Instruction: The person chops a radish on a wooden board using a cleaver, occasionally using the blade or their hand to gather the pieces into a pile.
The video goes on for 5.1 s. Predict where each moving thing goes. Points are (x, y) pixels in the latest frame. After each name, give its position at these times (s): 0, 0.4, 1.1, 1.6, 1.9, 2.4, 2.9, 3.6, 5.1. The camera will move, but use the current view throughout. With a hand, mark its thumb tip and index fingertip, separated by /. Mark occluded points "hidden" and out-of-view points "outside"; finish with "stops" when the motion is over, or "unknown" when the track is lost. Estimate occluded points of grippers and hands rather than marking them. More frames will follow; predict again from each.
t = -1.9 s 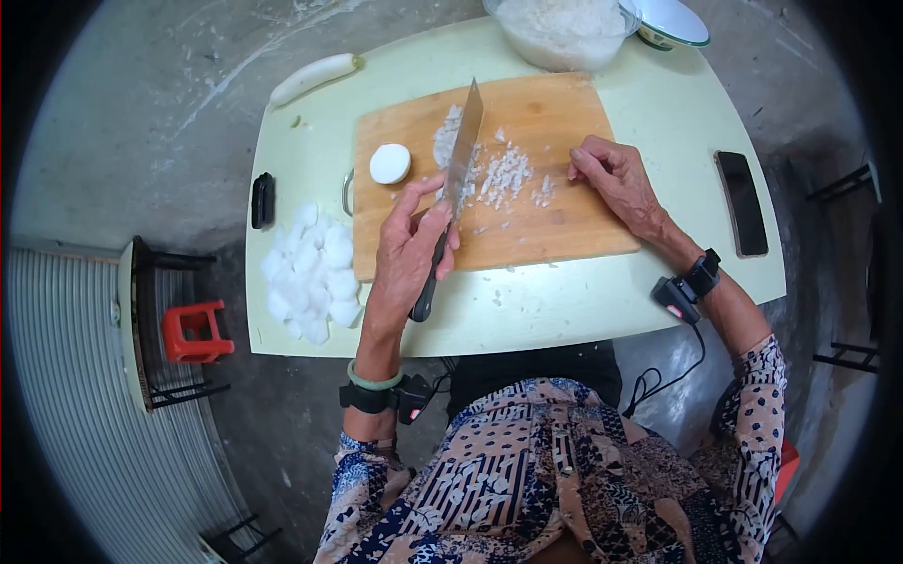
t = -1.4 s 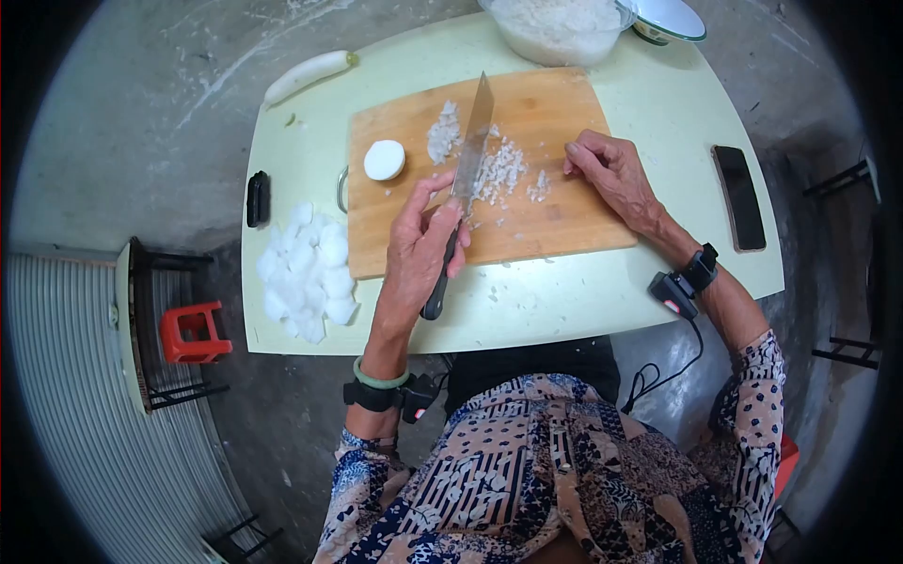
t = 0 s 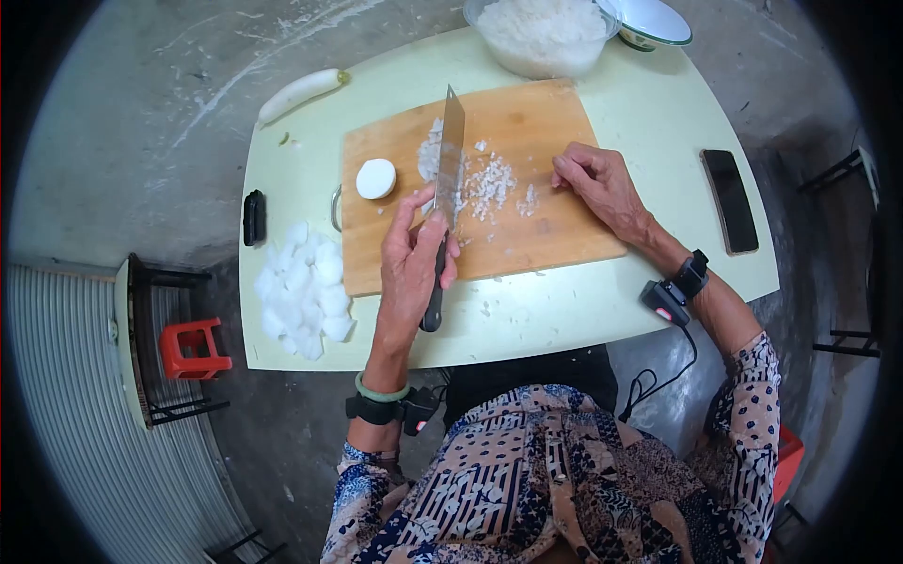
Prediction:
steel cleaver with black handle: (449, 178) (447, 169) (473, 146) (499, 151) (488, 155) (480, 153) (472, 148) (472, 157) (493, 165)
left hand: (438, 215)/(440, 191) (431, 203)/(437, 178) (458, 174)/(462, 153) (489, 180)/(493, 159) (477, 190)/(479, 166) (463, 187)/(466, 164) (460, 185)/(461, 163) (457, 197)/(459, 173) (479, 207)/(481, 182)

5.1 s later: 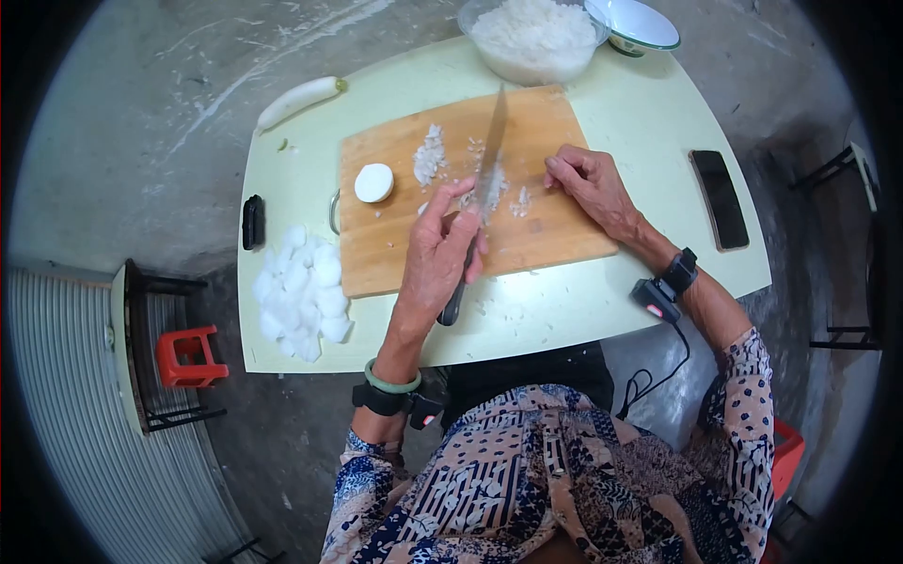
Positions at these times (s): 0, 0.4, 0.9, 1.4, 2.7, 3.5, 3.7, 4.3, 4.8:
steel cleaver with black handle: (487, 169) (460, 174) (421, 188) (452, 166) (445, 149) (466, 147) (458, 154) (455, 160) (431, 165)
left hand: (473, 209)/(475, 185) (449, 210)/(450, 186) (412, 218)/(416, 195) (446, 206)/(446, 181) (430, 180)/(436, 161) (455, 181)/(456, 162) (445, 185)/(449, 166) (439, 191)/(443, 171) (417, 200)/(422, 180)

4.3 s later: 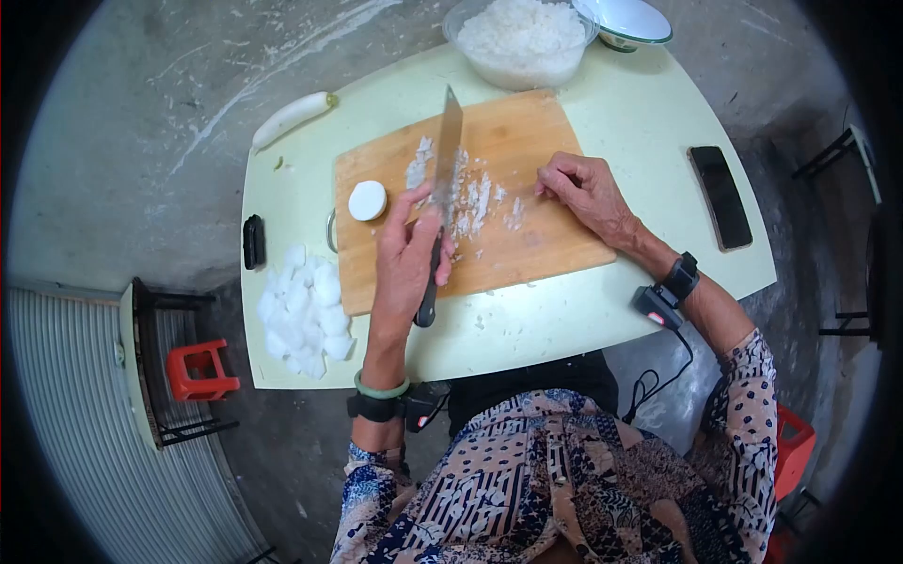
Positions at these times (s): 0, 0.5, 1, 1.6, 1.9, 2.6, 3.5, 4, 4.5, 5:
steel cleaver with black handle: (444, 176) (421, 183) (431, 186) (430, 194) (432, 193) (439, 186) (473, 192) (474, 189) (449, 189) (463, 199)
left hand: (430, 209)/(434, 187) (408, 220)/(413, 198) (417, 223)/(426, 202) (417, 224)/(422, 203) (420, 223)/(423, 200) (429, 217)/(433, 194) (463, 226)/(463, 200) (466, 229)/(466, 206) (437, 220)/(440, 197) (463, 226)/(464, 198)
right hand: (541, 171)/(546, 193) (541, 171)/(546, 194) (542, 171)/(544, 193) (541, 173)/(545, 194) (541, 173)/(544, 195) (541, 171)/(545, 192) (539, 173)/(544, 195) (540, 172)/(545, 193) (537, 175)/(539, 189) (519, 164)/(505, 174)

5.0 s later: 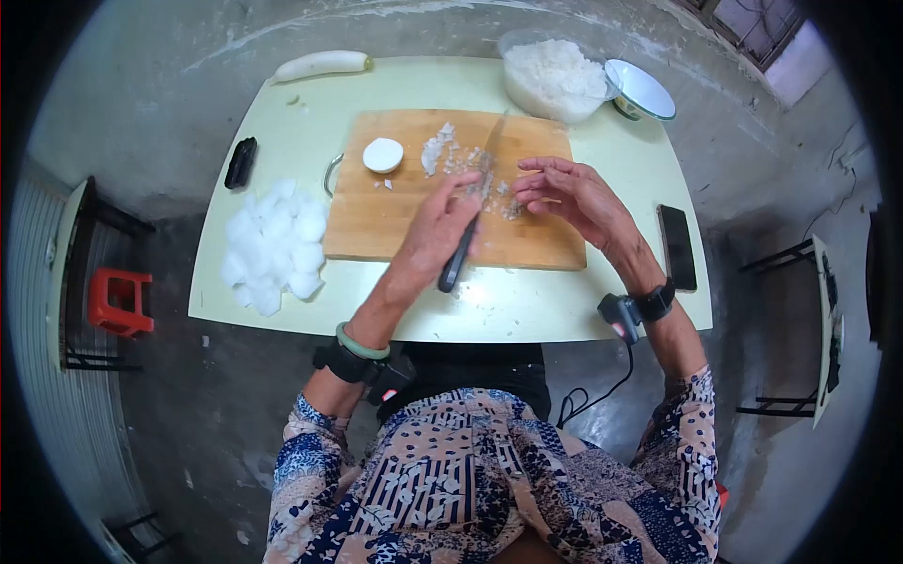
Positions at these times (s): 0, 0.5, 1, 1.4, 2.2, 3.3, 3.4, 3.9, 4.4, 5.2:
steel cleaver with black handle: (483, 178) (515, 188) (521, 177) (533, 166) (516, 193) (542, 146) (536, 139) (549, 158) (543, 177) (512, 182)
pile of finely chopped radish: (490, 188) (490, 188) (490, 188) (490, 188) (470, 190) (491, 192) (491, 192) (491, 192) (487, 191) (482, 194)
left hand: (477, 200)/(480, 179) (517, 229)/(515, 204) (572, 239)/(572, 190) (577, 256)/(580, 182) (435, 199)/(446, 161) (483, 197)/(481, 160) (484, 203)/(489, 164) (461, 232)/(459, 193) (461, 193)/(471, 165) (459, 192)/(458, 181)
right hand: (541, 165)/(522, 171) (544, 208)/(534, 202) (558, 229)/(550, 211) (583, 230)/(567, 212) (577, 243)/(561, 210) (570, 202)/(573, 186) (558, 188)/(552, 179) (586, 208)/(580, 191) (577, 241)/(575, 210) (555, 239)/(551, 204)

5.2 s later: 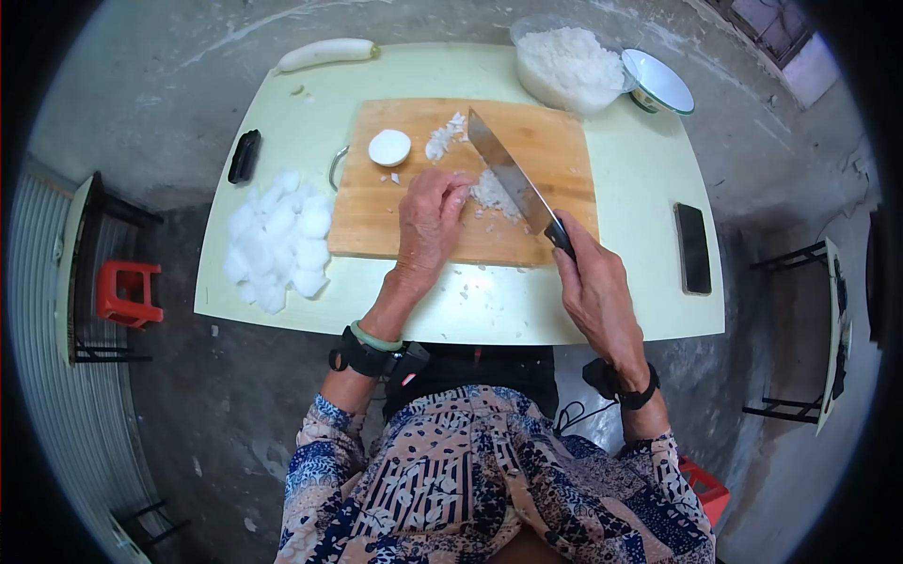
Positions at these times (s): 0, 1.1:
left hand: (466, 196)/(465, 184) (432, 182)/(440, 169)

